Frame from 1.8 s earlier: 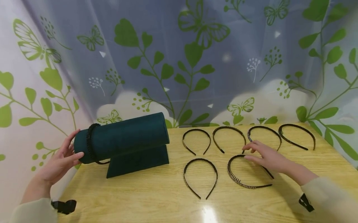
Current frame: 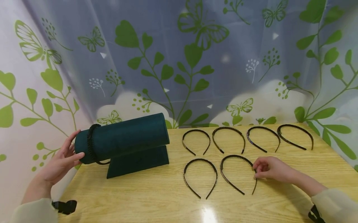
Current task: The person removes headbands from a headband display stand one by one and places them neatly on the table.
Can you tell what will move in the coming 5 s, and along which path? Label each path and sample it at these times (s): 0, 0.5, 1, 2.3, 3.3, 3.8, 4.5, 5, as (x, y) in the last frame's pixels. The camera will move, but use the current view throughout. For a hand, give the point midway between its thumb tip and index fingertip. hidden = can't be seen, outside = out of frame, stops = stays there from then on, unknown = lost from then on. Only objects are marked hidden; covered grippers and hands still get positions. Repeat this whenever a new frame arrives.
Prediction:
thick black toothed headband: (94, 144) (94, 144) (94, 144) (94, 144) (97, 143) (115, 137) (143, 130) (157, 127)
right hand: (249, 170) (234, 149) (180, 125) (99, 136) (94, 142) (111, 137) (139, 129) (152, 126)

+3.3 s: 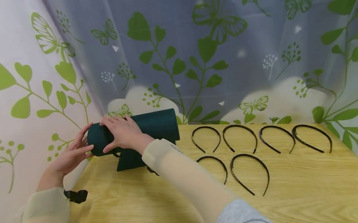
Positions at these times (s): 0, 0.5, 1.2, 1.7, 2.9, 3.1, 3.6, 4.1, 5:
thick black toothed headband: (109, 136) (126, 132) (153, 126) (168, 123) (175, 121) (175, 121) (180, 121) (186, 125) (259, 131)
right hand: (106, 136) (122, 132) (150, 125) (162, 122) (169, 119) (171, 118) (176, 118) (188, 119) (260, 125)

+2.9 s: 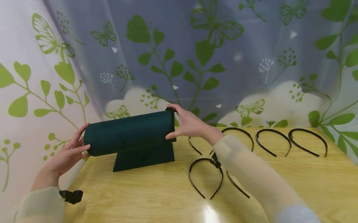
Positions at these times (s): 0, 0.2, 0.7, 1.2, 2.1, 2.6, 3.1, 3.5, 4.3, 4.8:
thick black toothed headband: (172, 123) (173, 123) (177, 123) (183, 127) (255, 133) (299, 143) (308, 166) (302, 169) (297, 176) (300, 178)
right hand: (166, 120) (168, 120) (173, 119) (185, 121) (255, 128) (294, 136) (291, 154) (281, 155) (270, 163) (274, 161)

